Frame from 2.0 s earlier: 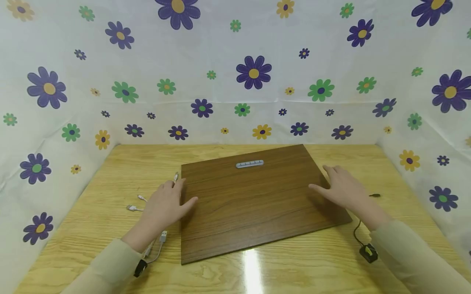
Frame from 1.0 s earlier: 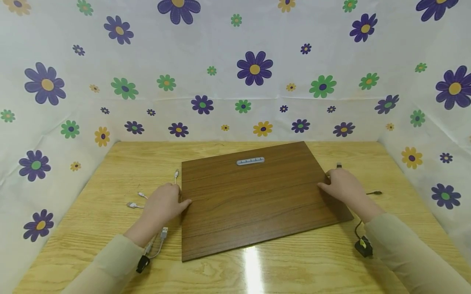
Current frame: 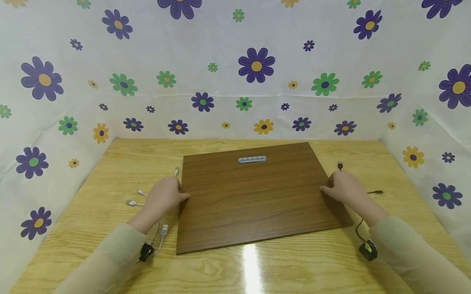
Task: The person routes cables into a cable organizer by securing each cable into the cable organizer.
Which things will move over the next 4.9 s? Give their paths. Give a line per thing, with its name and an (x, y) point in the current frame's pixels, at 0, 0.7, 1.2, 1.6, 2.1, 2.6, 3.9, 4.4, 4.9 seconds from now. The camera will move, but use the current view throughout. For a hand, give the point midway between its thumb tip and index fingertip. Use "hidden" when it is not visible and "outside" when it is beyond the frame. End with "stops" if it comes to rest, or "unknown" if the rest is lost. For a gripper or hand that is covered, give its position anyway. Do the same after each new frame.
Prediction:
left hand: (181, 194) (181, 186) (181, 185) (181, 184) (181, 183) (178, 185) (171, 198) (163, 205) (154, 215)
right hand: (313, 184) (315, 191) (315, 191) (315, 191) (314, 191) (298, 182) (249, 184) (231, 189) (215, 200)

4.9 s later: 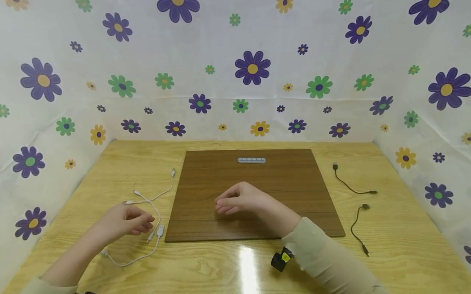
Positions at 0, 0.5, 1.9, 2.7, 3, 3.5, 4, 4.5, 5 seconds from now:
white USB cable: (137, 260) (137, 260) (138, 257) (139, 258) (141, 258) (142, 256) (150, 247) (156, 244) (163, 242)
left hand: (151, 215) (143, 228) (135, 249) (135, 253) (136, 252) (136, 251) (147, 243) (152, 242) (158, 241)
right hand: (212, 200) (194, 213) (163, 240) (157, 240) (156, 239) (154, 238) (160, 223) (161, 221) (163, 216)

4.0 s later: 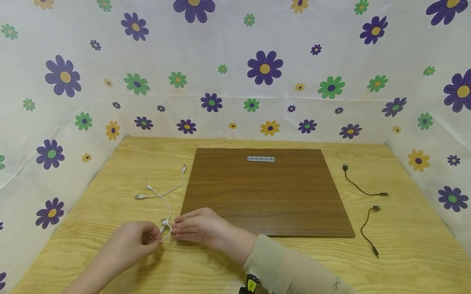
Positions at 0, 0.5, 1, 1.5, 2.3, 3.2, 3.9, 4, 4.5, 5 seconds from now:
white USB cable: (163, 240) (168, 237) (174, 235) (179, 231) (189, 223) (200, 216) (211, 207) (213, 206) (221, 200) (229, 192)
left hand: (159, 236) (164, 236) (170, 234) (175, 231) (185, 224) (196, 216) (208, 207) (209, 206) (217, 201) (224, 195)
right hand: (172, 218) (173, 215) (175, 211) (182, 204) (196, 197) (209, 187) (222, 180) (223, 179) (230, 173) (236, 168)

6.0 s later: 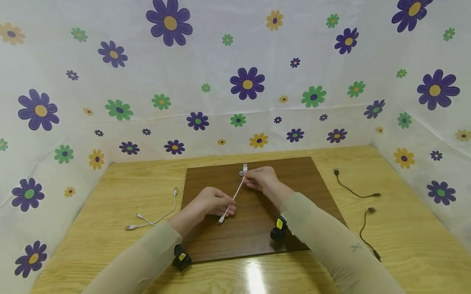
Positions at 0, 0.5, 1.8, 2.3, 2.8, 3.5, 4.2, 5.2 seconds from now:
white USB cable: (235, 197) (236, 193) (234, 190) (236, 190) (235, 189) (237, 187) (231, 183) (227, 186)
left hand: (228, 199) (229, 196) (231, 191) (231, 192) (230, 192) (231, 191) (225, 190) (215, 187)

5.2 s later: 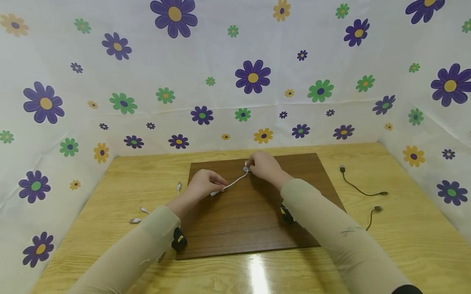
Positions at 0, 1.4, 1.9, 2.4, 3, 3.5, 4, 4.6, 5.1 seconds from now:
white USB cable: (179, 190) (179, 190) (179, 190) (179, 190) (179, 190) (179, 190) (179, 190) (159, 213) (161, 212)
left hand: (219, 183) (186, 175) (174, 179) (164, 185) (150, 194) (147, 198) (148, 207) (153, 210) (155, 214)
right hand: (241, 165) (225, 162) (212, 168) (201, 176) (192, 186) (184, 189) (179, 188) stops

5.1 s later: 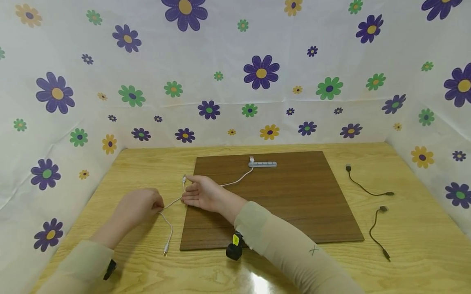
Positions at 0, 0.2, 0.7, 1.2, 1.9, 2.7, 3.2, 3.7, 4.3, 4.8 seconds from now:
white USB cable: (174, 202) (174, 202) (178, 199) (178, 200) (190, 193) (194, 190) (203, 189) (218, 185) (228, 185) (238, 183)
left hand: (160, 206) (161, 205) (168, 203) (171, 202) (178, 203) (185, 202) (194, 198) (208, 194) (218, 193) (227, 191)
right hand: (183, 181) (183, 181) (182, 181) (179, 180) (184, 177) (196, 171) (206, 169) (220, 166) (230, 165) (237, 165)

